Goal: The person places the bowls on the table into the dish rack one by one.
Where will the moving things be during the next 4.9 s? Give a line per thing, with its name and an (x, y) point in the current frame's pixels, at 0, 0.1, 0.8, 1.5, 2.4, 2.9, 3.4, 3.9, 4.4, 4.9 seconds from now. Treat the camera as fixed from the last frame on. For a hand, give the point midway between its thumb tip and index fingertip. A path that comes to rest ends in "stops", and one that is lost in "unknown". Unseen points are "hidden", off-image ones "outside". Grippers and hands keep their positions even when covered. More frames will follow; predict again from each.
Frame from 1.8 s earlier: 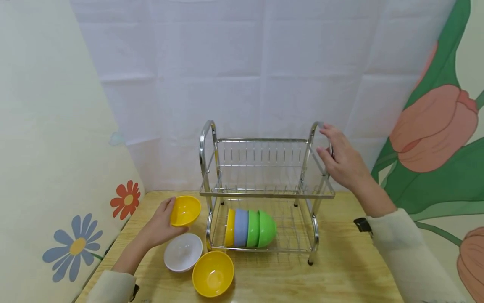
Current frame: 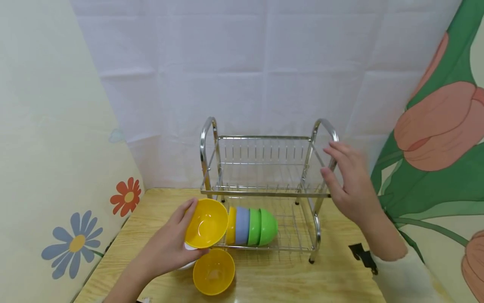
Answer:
yellow bowl: (206, 223) (211, 225) (230, 230) (249, 234) (259, 235) (262, 239) (271, 242) (295, 223) (289, 223) (281, 235)
left hand: (204, 226) (208, 228) (228, 233) (246, 237) (257, 239) (263, 242) (261, 247) (222, 226) (190, 183) (210, 143)
right hand: (327, 158) (325, 167) (297, 210) (276, 227) (271, 224) (268, 224) (275, 224) (298, 208) (286, 206) (275, 210)

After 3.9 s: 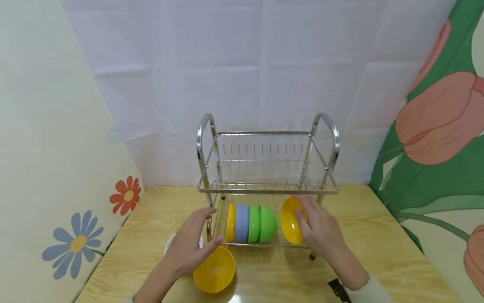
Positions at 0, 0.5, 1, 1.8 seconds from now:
yellow bowl: (294, 221) (289, 221) (281, 232) (275, 235)
left hand: (221, 225) (187, 182) (207, 141) (212, 127)
right hand: (298, 205) (285, 204) (274, 207) (267, 208)

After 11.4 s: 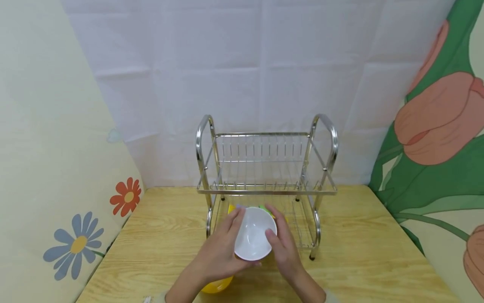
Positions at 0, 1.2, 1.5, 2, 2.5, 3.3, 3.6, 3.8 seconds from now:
white bowl: (254, 234) (277, 231) (294, 219) (298, 219) (294, 227) (290, 240) (287, 241) hidden
left hand: (254, 238) (247, 233) (220, 217) (196, 197) (196, 156) (213, 130) (215, 127) unknown
right hand: (270, 219) (286, 212) (300, 203) (299, 200) (293, 204) (285, 209) (282, 208) unknown

